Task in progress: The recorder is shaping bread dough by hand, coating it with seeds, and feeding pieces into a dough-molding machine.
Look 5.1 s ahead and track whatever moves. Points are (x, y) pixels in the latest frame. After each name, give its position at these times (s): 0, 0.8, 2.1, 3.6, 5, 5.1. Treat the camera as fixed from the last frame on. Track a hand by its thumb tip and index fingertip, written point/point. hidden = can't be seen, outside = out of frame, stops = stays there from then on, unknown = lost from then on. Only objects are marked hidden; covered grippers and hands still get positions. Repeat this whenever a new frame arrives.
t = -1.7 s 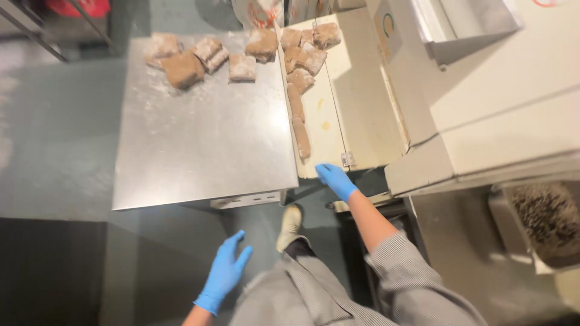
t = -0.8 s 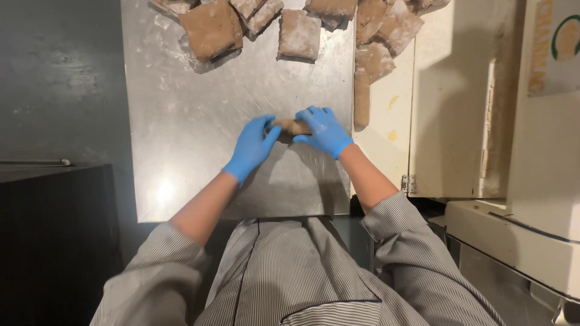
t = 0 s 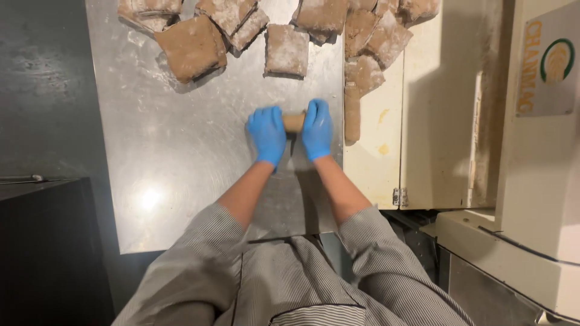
brown dough log: (293, 122) (289, 184) (289, 181) outside outside outside
left hand: (279, 113)/(278, 117) (283, 194)/(281, 170) (276, 196)/(284, 171) outside/(421, 309) outside outside
right hand: (312, 105)/(310, 105) (286, 189)/(301, 161) (287, 186)/(298, 159) outside outside outside

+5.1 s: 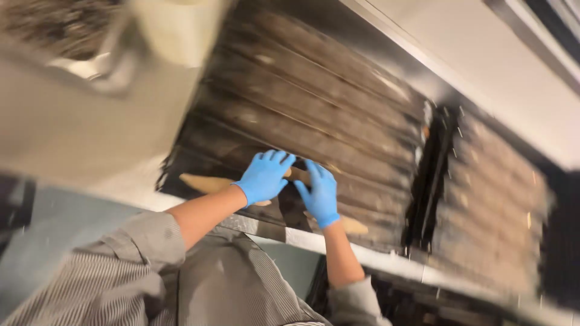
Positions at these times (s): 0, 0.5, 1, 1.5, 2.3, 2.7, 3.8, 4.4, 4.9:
left hand: (284, 184)/(292, 159) (56, 289)/(34, 265) outside outside outside outside outside outside outside
right hand: (298, 185)/(305, 165) (112, 216)/(107, 204) outside outside outside outside outside outside outside

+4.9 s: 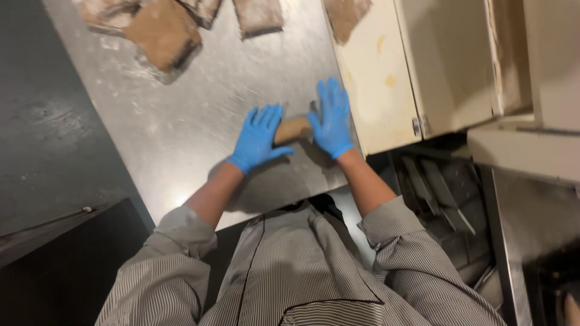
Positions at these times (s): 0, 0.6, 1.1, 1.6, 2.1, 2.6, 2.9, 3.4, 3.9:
brown dough log: (293, 129) (427, 243) outside outside outside outside outside hidden hidden
left hand: (293, 153)/(284, 114) (415, 237)/(412, 219) outside outside outside outside outside outside/(413, 318) (345, 289)/(332, 273)
right hand: (312, 118)/(322, 89) (444, 275)/(468, 270) outside outside outside outside outside outside/(498, 324) (409, 146)/(403, 138)

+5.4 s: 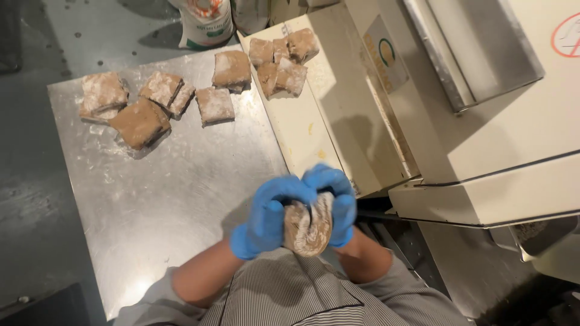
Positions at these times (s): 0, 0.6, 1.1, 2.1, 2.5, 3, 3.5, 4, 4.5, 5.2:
brown dough piece: (308, 226) (317, 175) (319, 180) (445, 37) (290, 149) stops
flour-dusted dough piece: (215, 105) (215, 105) (215, 105) (214, 109) (243, 117) (290, 176) (298, 215) (306, 213) (323, 167) (310, 185)
left hand: (273, 204)/(298, 196) (314, 192)/(315, 169) (319, 169)/(319, 158) (218, 116)/(196, 107) (244, 123)/(236, 116) (270, 163)/(272, 152) (248, 195)/(265, 192) (294, 190)/(303, 169) (320, 185)/(310, 168) (291, 162)/(289, 150)
right hand: (348, 200)/(309, 186) (357, 168)/(344, 148) (324, 176)/(326, 168) (460, 33)/(472, 15) (375, 120)/(376, 99) (294, 160)/(295, 148) (343, 192)/(328, 192) (296, 202)/(299, 193) (350, 158)/(327, 147) (308, 180)/(310, 164)

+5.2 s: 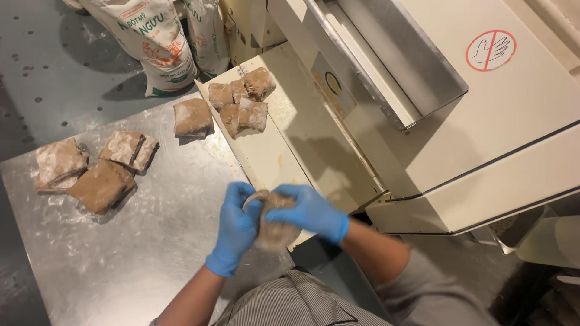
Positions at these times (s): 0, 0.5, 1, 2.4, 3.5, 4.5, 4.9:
flour-dusted dough piece: (275, 220) (396, 45) (271, 170) stops
brown dough piece: (101, 186) (109, 183) (109, 189) (260, 268) (276, 229) (380, 67) (380, 67)
flour-dusted dough piece: (121, 147) (121, 147) (121, 147) (121, 147) (121, 147) (140, 143) (123, 143)
left hand: (255, 199)/(252, 187) (110, 188)/(76, 182) (140, 193)/(123, 193) (231, 244)/(233, 212) (261, 217)/(263, 213) (161, 148)/(131, 132) (107, 148)/(110, 139)
right hand: (273, 216)/(274, 198) (405, 49)/(411, 36) (326, 157)/(323, 136) (266, 232)/(257, 231) (285, 229)/(293, 188) (395, 159)/(387, 136) (347, 211)/(342, 195)

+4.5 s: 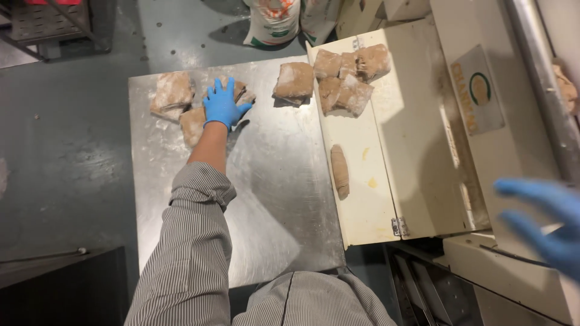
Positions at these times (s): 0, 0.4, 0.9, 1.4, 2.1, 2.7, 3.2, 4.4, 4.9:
brown dough piece: (565, 89) (565, 89) (565, 89) (565, 89) (565, 89) (565, 89) (565, 89) (565, 89) (350, 183)
flour-dusted dough piece: (230, 91) (218, 86) (311, 208) (303, 238) (324, 325) (329, 239) (354, 198) (562, 98) hidden
left hand: (246, 100)/(225, 76) (204, 87)/(208, 79) (284, 189)/(296, 177) (306, 229)/(302, 209) (256, 267)/(302, 252) (331, 247)/(336, 216) (335, 225)/(329, 195) (246, 216)/(246, 203) (236, 231)/(238, 220)
right hand: (523, 212)/(524, 181) (423, 242)/(423, 221) (326, 193)/(329, 180) (298, 247)/(305, 210) (410, 320)/(367, 291) (332, 219)/(336, 215) (365, 201)/(370, 185) outside (339, 187)/(350, 187)

